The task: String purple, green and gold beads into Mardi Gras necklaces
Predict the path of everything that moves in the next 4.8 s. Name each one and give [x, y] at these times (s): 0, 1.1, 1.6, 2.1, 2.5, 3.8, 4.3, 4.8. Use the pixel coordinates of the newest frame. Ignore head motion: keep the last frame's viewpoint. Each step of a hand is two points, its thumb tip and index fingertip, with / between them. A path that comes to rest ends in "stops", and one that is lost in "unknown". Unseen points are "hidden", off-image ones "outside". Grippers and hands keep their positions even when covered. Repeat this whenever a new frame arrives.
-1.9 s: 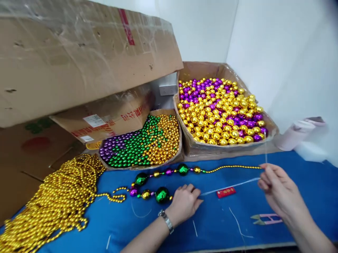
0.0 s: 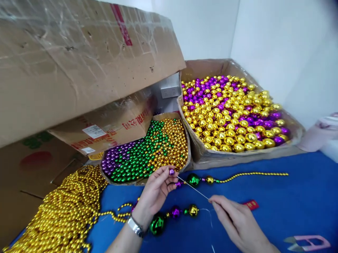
long threading needle: [193, 188] [203, 193] [216, 188] [228, 184] [216, 201] [206, 189] [192, 222] [214, 199]
small purple bead: [172, 171] [192, 182] [217, 190] [241, 199] [223, 205] [222, 233] stops
left hand: [171, 170]/[175, 168] [195, 182]/[191, 178] [221, 137]/[219, 136] [230, 137]/[229, 137] [217, 187]/[219, 190] unknown

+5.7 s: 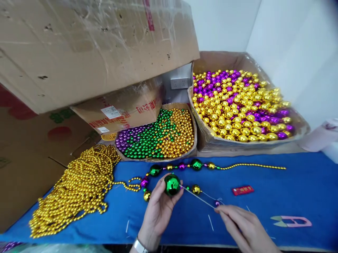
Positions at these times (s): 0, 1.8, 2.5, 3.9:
long threading needle: [198, 197] hidden [196, 171] [231, 169]
large green bead: [172, 185] hidden [209, 185] [234, 188]
left hand: [166, 182]/[169, 176] [167, 148]/[166, 147] [177, 149]/[179, 147] [232, 162]/[233, 160]

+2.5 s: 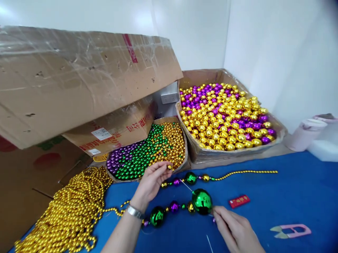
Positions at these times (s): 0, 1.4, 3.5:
long threading needle: [188, 188] [220, 182] [260, 170]
large green bead: [202, 202] [226, 202] [218, 197]
small gold bead: [170, 167] hidden [231, 199]
left hand: [167, 166]/[170, 164] [218, 176]/[219, 174] [244, 136]/[243, 133]
right hand: [217, 218]/[213, 221] [227, 194]/[219, 192] [274, 199]/[261, 188]

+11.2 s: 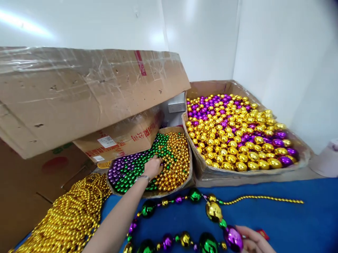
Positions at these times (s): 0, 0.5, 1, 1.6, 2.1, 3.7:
partly strung bead necklace: [166, 223] [166, 223] [166, 223] [166, 223] [175, 227] [170, 227]
long threading needle: hidden [201, 210] [206, 214] [242, 212] [244, 194] outside
small purple bead: [195, 247] [195, 247] [195, 247] [195, 247] [195, 247] [180, 241]
large green bead: [208, 245] [208, 245] [208, 245] [208, 245] hidden [192, 237]
small gold bead: [223, 246] [223, 246] [223, 246] [223, 246] hidden [206, 239]
medium purple bead: hidden [224, 236] [227, 235] [244, 243] [245, 238] [215, 244]
small green bead: hidden [213, 221] [215, 222] hidden hidden [226, 245]
medium gold bead: hidden [203, 211] [205, 213] [243, 231] hidden [235, 245]
small purple bead: hidden [183, 191] [193, 198] hidden hidden [247, 242]
left hand: [166, 163]/[165, 161] [180, 189]/[183, 186] [191, 197]/[194, 193] [235, 207]/[237, 211] [245, 235]/[236, 205] [139, 245]/[150, 226]

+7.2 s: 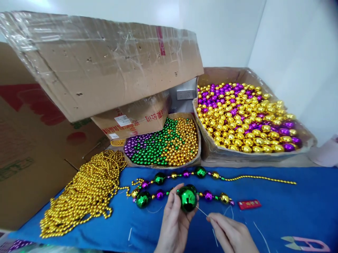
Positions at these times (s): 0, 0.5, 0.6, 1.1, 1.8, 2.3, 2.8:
long threading needle: [202, 212] [202, 196] [201, 194] [201, 181] [210, 199] [212, 203] [217, 198]
large green bead: [187, 198] [200, 196] [203, 196] [214, 195] [212, 201] [221, 212] [224, 209]
small gold bead: hidden hidden hidden [192, 165] [199, 184] hidden hidden
left hand: [177, 194]/[183, 186] [180, 152]/[180, 149] [182, 148]/[182, 147] [190, 164]/[190, 162] [199, 184]/[197, 177] [215, 205]/[218, 204] [218, 201]/[221, 201]

